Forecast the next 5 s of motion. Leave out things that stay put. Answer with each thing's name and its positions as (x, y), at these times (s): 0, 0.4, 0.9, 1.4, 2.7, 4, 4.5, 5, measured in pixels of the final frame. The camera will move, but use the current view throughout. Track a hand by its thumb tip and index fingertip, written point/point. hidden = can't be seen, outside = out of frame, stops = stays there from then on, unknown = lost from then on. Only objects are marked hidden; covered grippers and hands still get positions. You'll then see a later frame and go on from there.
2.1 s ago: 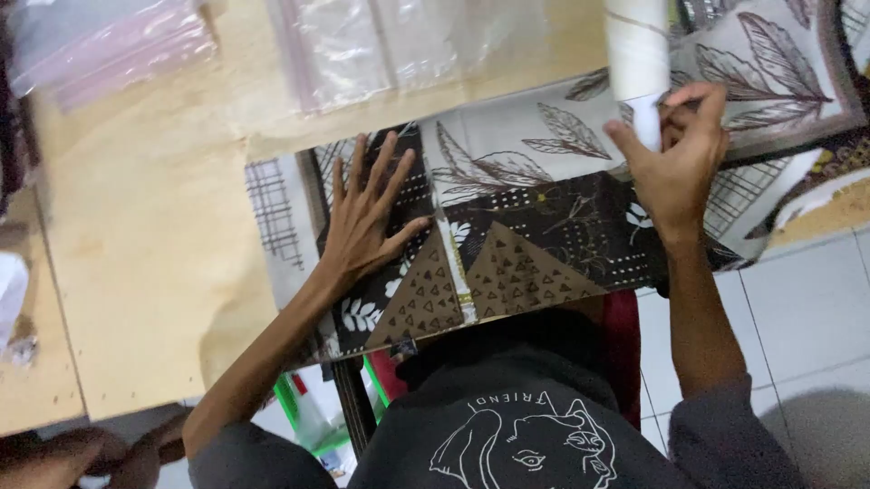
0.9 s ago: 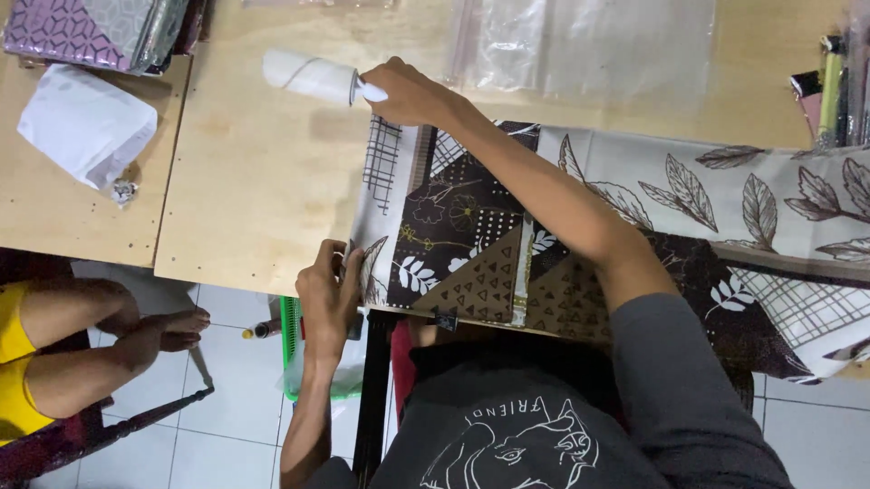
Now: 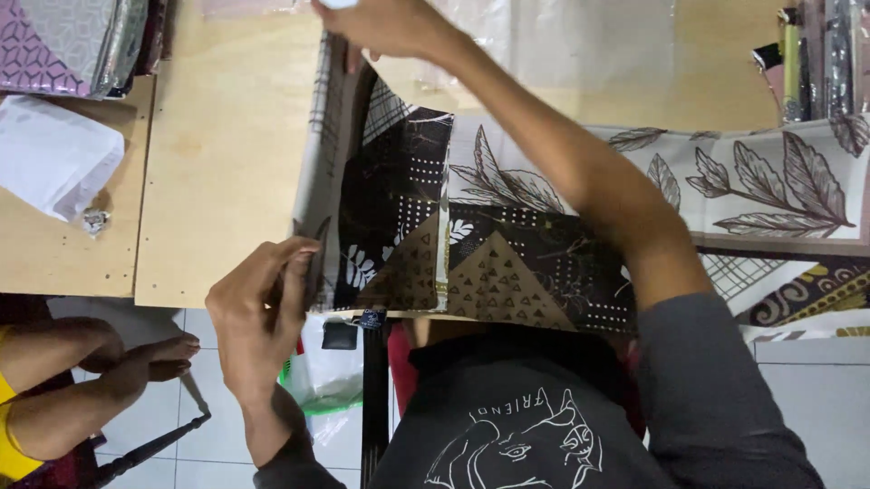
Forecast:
white lint roller: (334, 3) (463, 18) (626, 38) (582, 68) (484, 125) (377, 117) (571, 163) (582, 119)
leaf-patterned brown and grey cloth: (578, 231) (650, 232) (722, 244) (699, 238) (688, 220) (690, 231) (736, 250) (736, 250)
left hand: (301, 255)/(313, 245) (436, 278)/(440, 267) (556, 286)/(594, 289) (604, 312)/(610, 303) (548, 328)/(584, 274) (435, 232)/(428, 215) (596, 355)/(646, 312) (610, 363)/(650, 314)
right hand: (310, 10)/(346, 70) (480, 16)/(469, 32) (618, 93)/(618, 88) (609, 118)/(607, 114) (535, 142)/(525, 117) (417, 126)/(434, 113) (626, 191)/(630, 171) (629, 131)/(627, 111)

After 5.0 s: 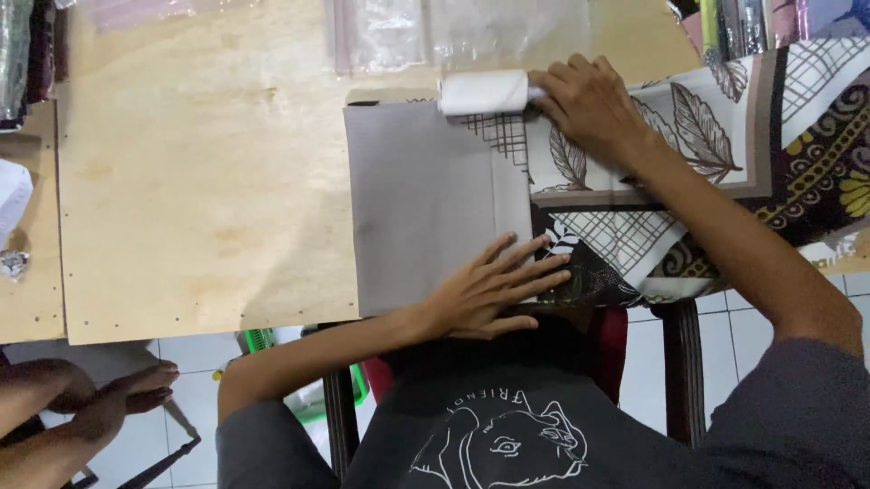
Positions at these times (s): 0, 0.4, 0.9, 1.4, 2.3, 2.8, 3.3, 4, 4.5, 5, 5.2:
white lint roller: (489, 92) (507, 182) (519, 301) (487, 163) (444, 123) (569, 72) (522, 200) (564, 277) (655, 257) (573, 272) (691, 266)
left hand: (539, 327)/(568, 275) (513, 174)/(549, 130) (517, 157)/(549, 123) (532, 313)/(571, 278) (433, 149)/(424, 101) (440, 152)/(433, 90) (514, 165)/(545, 126) (526, 238)/(556, 186) (530, 283)/(545, 197) stops
right hand: (534, 100)/(532, 80) (564, 182)/(568, 169) (572, 302)/(564, 283) (539, 179)/(538, 158) (466, 183)/(459, 182) (598, 125)/(597, 117) (572, 210)/(569, 192) (591, 345)/(605, 318) (642, 322)/(622, 334) (576, 334)/(558, 327) (671, 335)/(653, 324)

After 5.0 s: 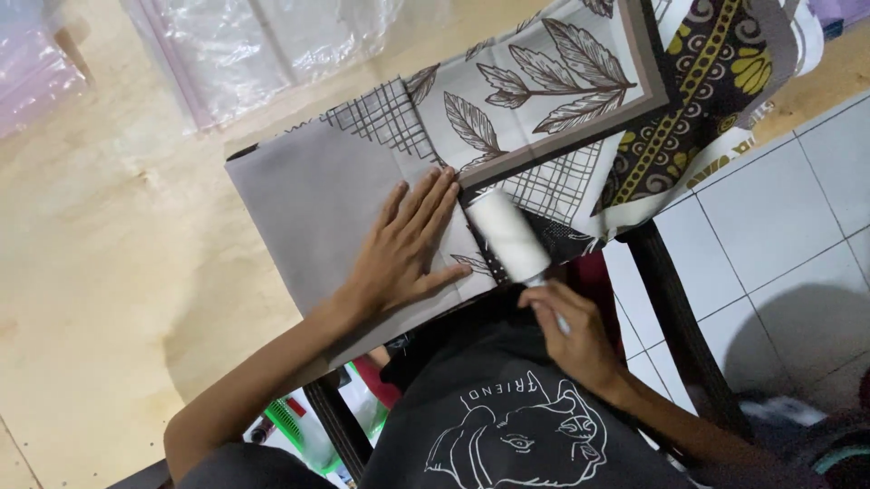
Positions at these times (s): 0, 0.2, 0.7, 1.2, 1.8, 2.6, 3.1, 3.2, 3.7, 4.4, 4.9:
white lint roller: (514, 244) (620, 195) (575, 210) (433, 109) (449, 106) (383, 140) (386, 81) (382, 186) (358, 60) (314, 98) (230, 164)
left hand: (478, 275)/(459, 185) (478, 275)/(459, 185) (475, 274)/(457, 186) (394, 181)/(364, 110) (475, 280)/(481, 209) (488, 313)/(510, 256) (488, 317)/(507, 256) (488, 314)/(506, 255) (488, 316)/(506, 254) (454, 321)/(471, 259) (402, 313)/(392, 256)
right hand: (538, 303)/(520, 303) (625, 267)/(605, 263) (594, 272)/(570, 270) (471, 167)/(450, 162) (513, 132)/(507, 135) (439, 130)/(450, 120) (452, 97)/(456, 82) (441, 173)/(442, 160) (420, 66)/(403, 38) (386, 79)/(369, 66) (285, 148)/(269, 127)

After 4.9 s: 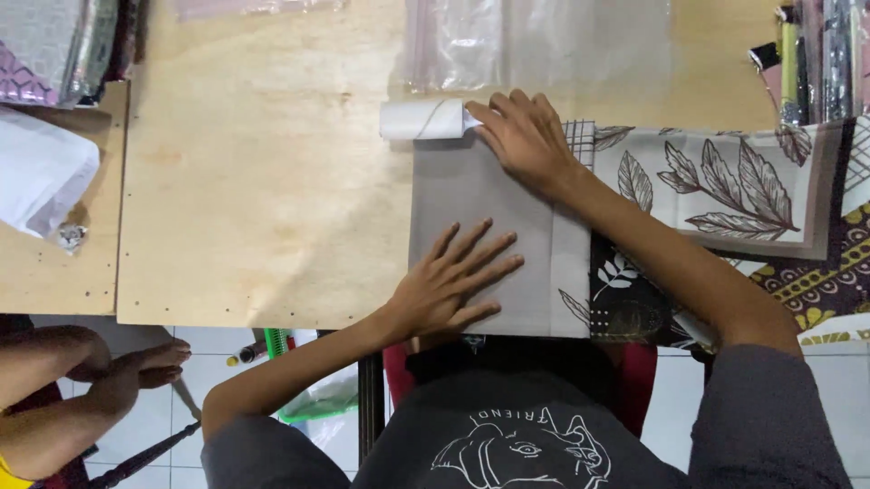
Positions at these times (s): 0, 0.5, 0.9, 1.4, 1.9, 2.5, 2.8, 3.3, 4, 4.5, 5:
white lint roller: (427, 120) (432, 183) (445, 297) (528, 175) (481, 129) (629, 105) (562, 199) (576, 105) (571, 303) (564, 240) (553, 115)
left hand: (501, 310)/(522, 259) (460, 145)/(466, 131) (468, 161)/(469, 143) (514, 331)/(532, 275) (472, 158)/(461, 103) (508, 200)/(518, 153) (576, 352)/(612, 306) (589, 332)/(625, 287) (580, 189)/(607, 147) (590, 353)/(630, 314) (587, 353)/(628, 310)
right hand: (478, 130)/(472, 107) (493, 192)/(486, 168) (512, 296)/(492, 281) (563, 249)/(569, 230) (501, 198)/(484, 196) (666, 168)/(688, 143) (622, 215)/(612, 190) (632, 126)/(622, 103) (631, 306)/(622, 291) (622, 246)/(612, 224) (603, 127)/(602, 110)

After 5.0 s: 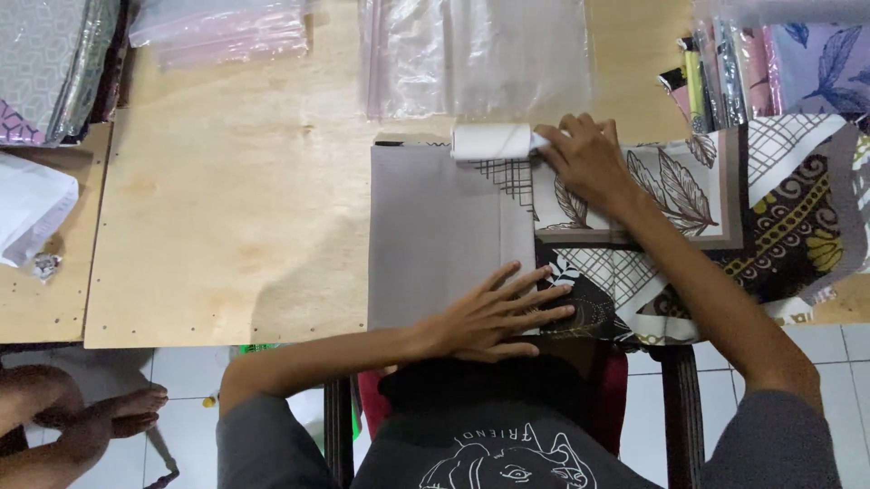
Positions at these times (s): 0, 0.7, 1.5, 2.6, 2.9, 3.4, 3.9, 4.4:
white lint roller: (496, 141) (519, 291) (507, 200) (340, 171) (325, 177) (382, 245) (361, 114) (373, 239)
leaf-patterned brown and grey cloth: (605, 235) (605, 235) (605, 235) (576, 230) (576, 231) (593, 240) stops
left hand: (538, 356)/(570, 311) (520, 214)/(547, 182) (531, 356)/(562, 306) (381, 276)/(368, 291) (371, 274)/(360, 288) (453, 344)/(474, 296) (450, 338)/(468, 289) (408, 173)/(425, 157)
right hand: (540, 149)/(539, 135) (572, 291)/(565, 275) (556, 206)/(557, 199) (381, 154)/(380, 145) (367, 149)/(368, 144) (431, 241)/(419, 219) (415, 135)/(408, 112) (423, 245)/(419, 225)

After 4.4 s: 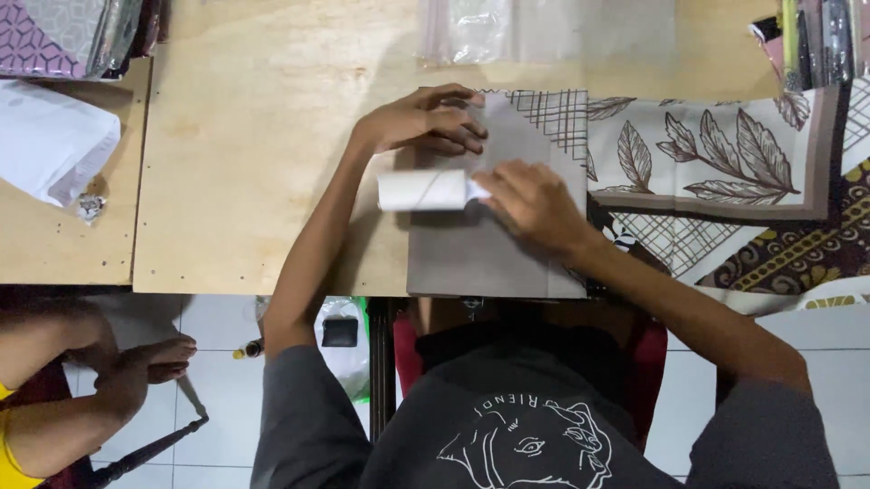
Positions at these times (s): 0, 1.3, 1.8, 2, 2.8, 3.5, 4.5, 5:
white lint roller: (428, 190) (569, 73) (586, 249) (604, 260) (631, 269) (599, 121) (668, 141) (616, 173)
left hand: (471, 120)/(486, 105) (564, 314)/(605, 274) (554, 232)/(578, 167) (558, 246)/(576, 174) (558, 245)/(579, 171) (580, 143)/(586, 84) stops
right hand: (481, 199)/(477, 177) (615, 97)/(611, 78) (587, 321)/(570, 317) (604, 322)/(585, 319) (625, 335)/(610, 332) (592, 181)/(583, 171) (656, 208)/(644, 199) (617, 240)/(605, 232)

